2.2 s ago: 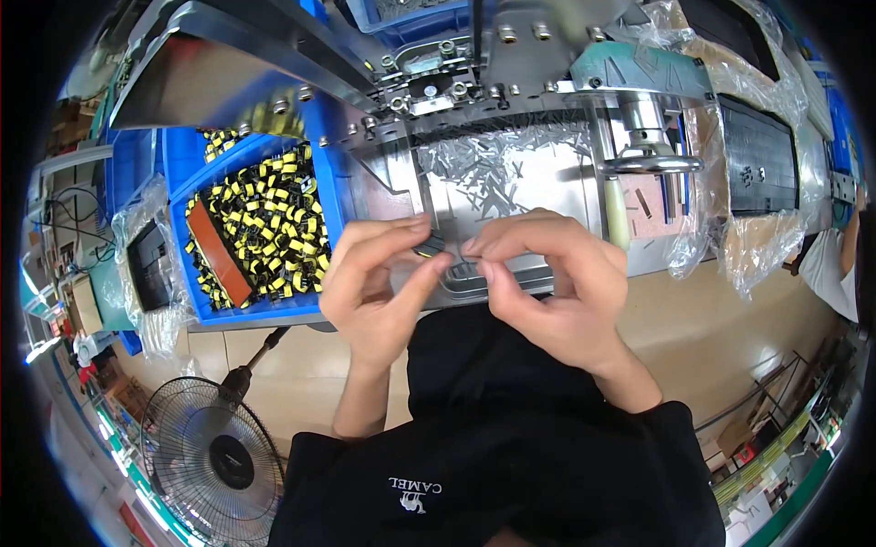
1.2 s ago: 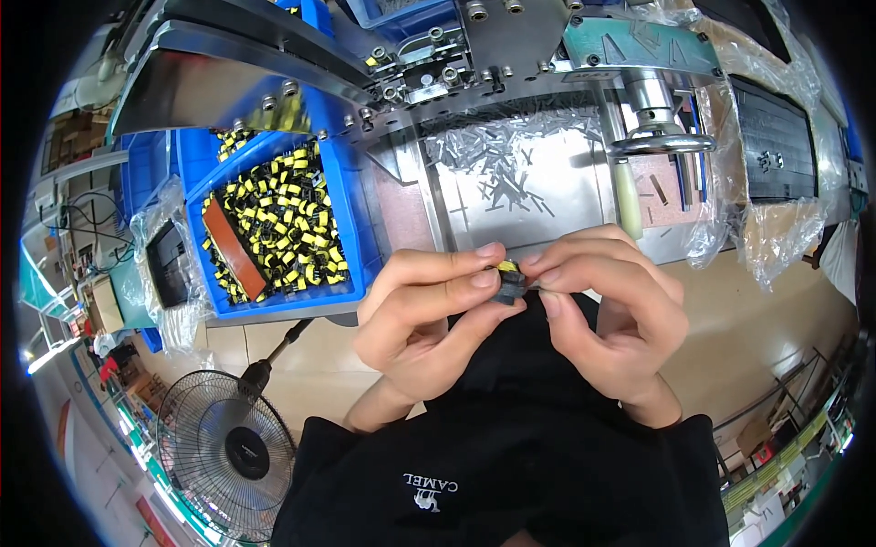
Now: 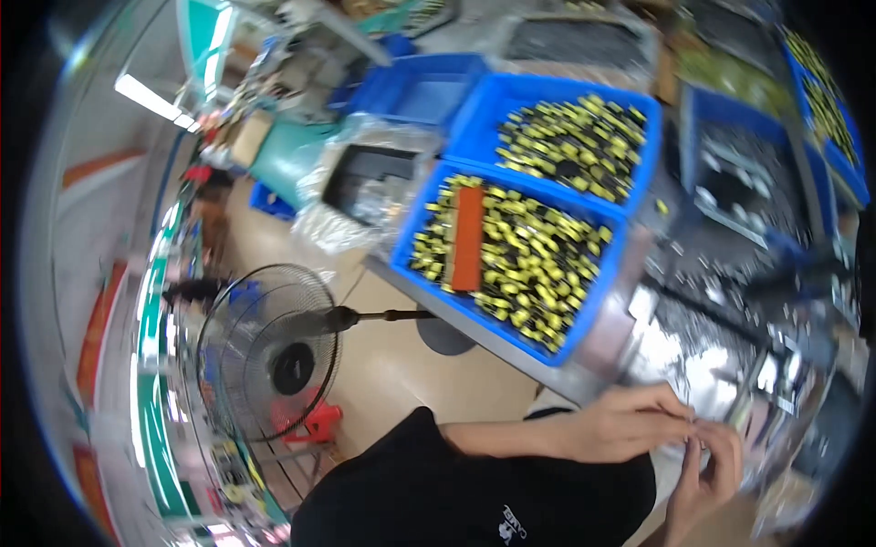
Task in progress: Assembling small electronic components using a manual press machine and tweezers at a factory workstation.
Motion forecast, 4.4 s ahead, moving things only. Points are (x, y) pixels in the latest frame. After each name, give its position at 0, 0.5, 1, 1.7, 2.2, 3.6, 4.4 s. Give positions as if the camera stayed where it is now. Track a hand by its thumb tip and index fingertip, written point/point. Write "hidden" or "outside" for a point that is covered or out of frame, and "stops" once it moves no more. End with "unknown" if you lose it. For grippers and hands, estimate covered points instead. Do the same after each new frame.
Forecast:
small black and yellow transformer: hidden hidden hidden hidden hidden (610, 344) (626, 385)
thin gray metal strip: hidden hidden hidden hidden hidden (666, 349) (673, 373)
left hand: (669, 441)/(685, 426) (659, 426)/(674, 410) (666, 438)/(677, 429) (660, 413)/(677, 409) (661, 431)/(675, 415) (599, 356)/(605, 313) (613, 391)/(610, 372)
right hand: (692, 437)/(696, 432) (685, 411)/(688, 404) (688, 427)/(694, 413) (686, 413)/(688, 396) (688, 423)/(692, 403) (674, 360)/(679, 355) (680, 384)/(690, 361)

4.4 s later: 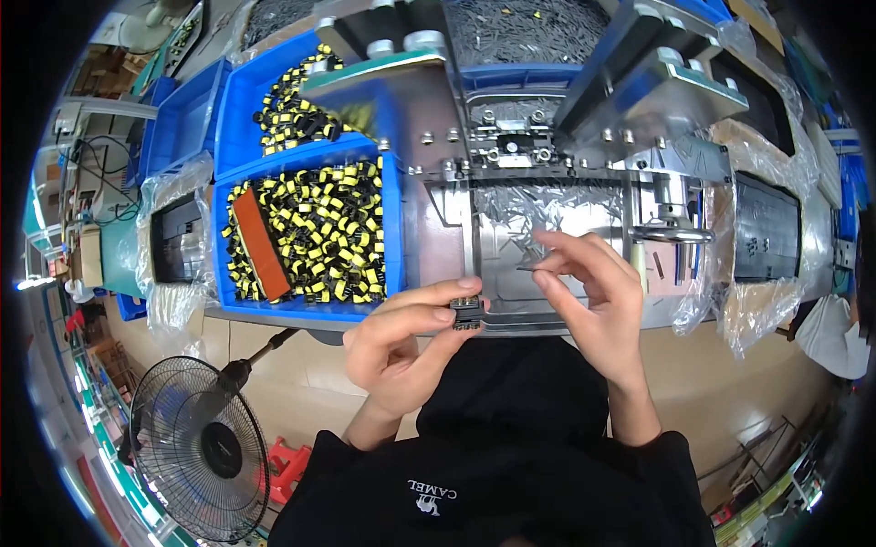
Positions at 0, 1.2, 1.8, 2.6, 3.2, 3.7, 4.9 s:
small black and yellow transformer: (468, 312) (511, 317) (505, 326) (524, 347) (328, 188) hidden hidden
thin gray metal strip: (528, 268) (529, 324) hidden hidden hidden hidden hidden
left hand: (461, 323)/(435, 312) (502, 330)/(488, 316) (506, 340)/(493, 328) (522, 368)/(504, 352) (338, 198)/(316, 194) (312, 118)/(308, 84) (363, 224)/(346, 205)
right hand: (545, 275)/(542, 247) (541, 325)/(549, 306) (530, 344)/(537, 301) (542, 358)/(551, 331) (639, 290)/(646, 244) (647, 278)/(663, 220) (655, 283)/(690, 221)

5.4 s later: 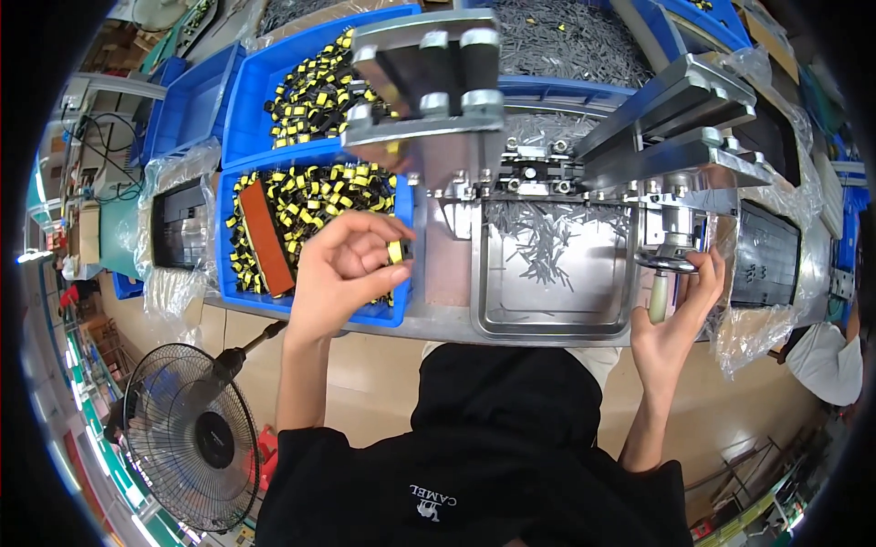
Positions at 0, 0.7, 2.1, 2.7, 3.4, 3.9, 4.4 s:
small black and yellow transformer: (400, 252) (535, 243) hidden hidden hidden hidden hidden
left hand: (403, 273)/(392, 237) (519, 260)/(518, 246) (495, 207)/(517, 176) (498, 206)/(518, 178) (504, 196)/(518, 184) stops
right hand: (654, 306)/(693, 248) (641, 326)/(679, 311) (665, 328)/(669, 334) (632, 333)/(636, 341) (638, 327)/(642, 336) (629, 331)/(638, 342) (661, 333)/(665, 346)

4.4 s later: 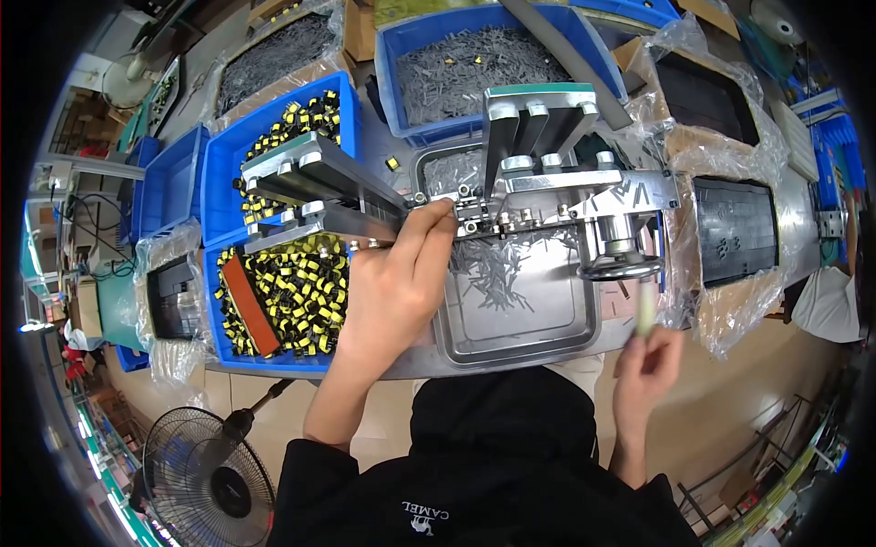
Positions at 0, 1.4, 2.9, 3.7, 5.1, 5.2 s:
small black and yellow transformer: hidden hidden (456, 334) (492, 368) (484, 296) (474, 265)
metal handwheel with cream crank handle: (620, 269) (626, 271) (618, 271) (603, 277) (621, 270) (622, 270)
left hand: (437, 240)/(446, 226) (435, 246)/(446, 220) (433, 337)/(439, 326) (487, 395)/(487, 350) (465, 302)/(464, 290) (467, 287)/(459, 270)
right hand: (632, 334)/(638, 346) (600, 329)/(611, 340) (588, 328)/(599, 331) (491, 384)/(506, 346) (599, 339)/(606, 342) (595, 341)/(607, 347)

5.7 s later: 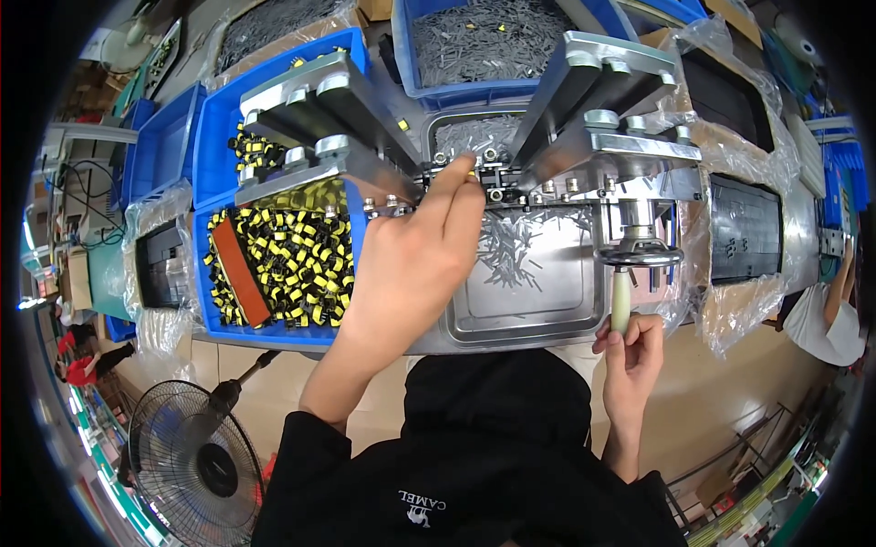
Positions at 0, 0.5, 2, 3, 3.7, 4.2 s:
small black and yellow transformer: (474, 172) hidden (499, 295) (329, 231) (330, 281) (335, 269)
left hand: (450, 212)/(463, 194) (441, 221)/(466, 191) (482, 307)/(506, 265) (333, 248)/(318, 216) (346, 293)/(325, 255) (344, 275)/(320, 237)
right hand: (610, 330)/(624, 338) (617, 331)/(629, 330) (579, 302)/(589, 269) (585, 308)/(601, 272) (595, 306)/(611, 274) (599, 305)/(614, 275)

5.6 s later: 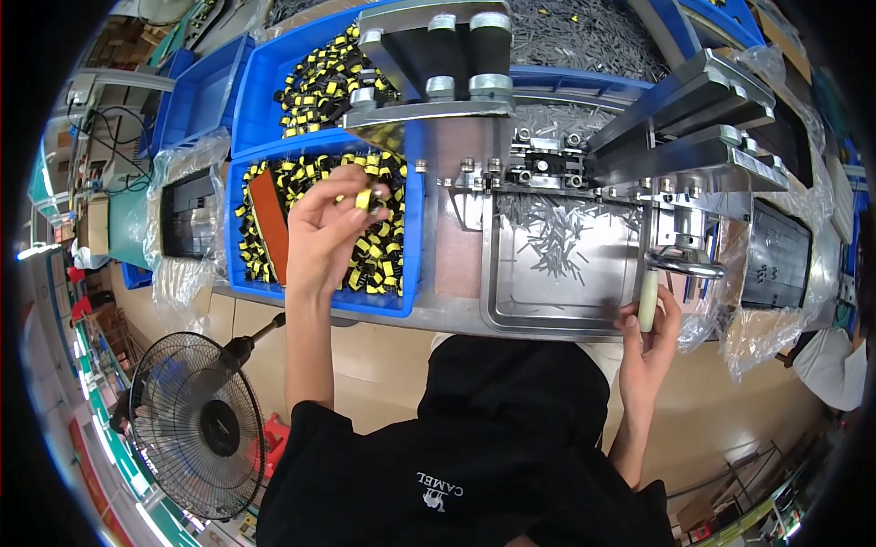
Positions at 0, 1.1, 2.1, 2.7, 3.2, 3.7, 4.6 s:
small black and yellow transformer: (370, 201) (534, 237) (541, 157) (541, 158) hidden hidden hidden
left hand: (368, 215)/(366, 189) (519, 248)/(520, 229) (525, 181)/(532, 173) (517, 180)/(533, 163) (510, 185)/(535, 166) (507, 188)/(530, 170) (507, 191)/(530, 171)
right hand: (631, 316)/(652, 285) (643, 335)/(652, 345) (634, 335)/(647, 338) (632, 336)/(644, 337) (634, 326)/(643, 331) (635, 335)/(646, 340) (669, 336)/(676, 333)

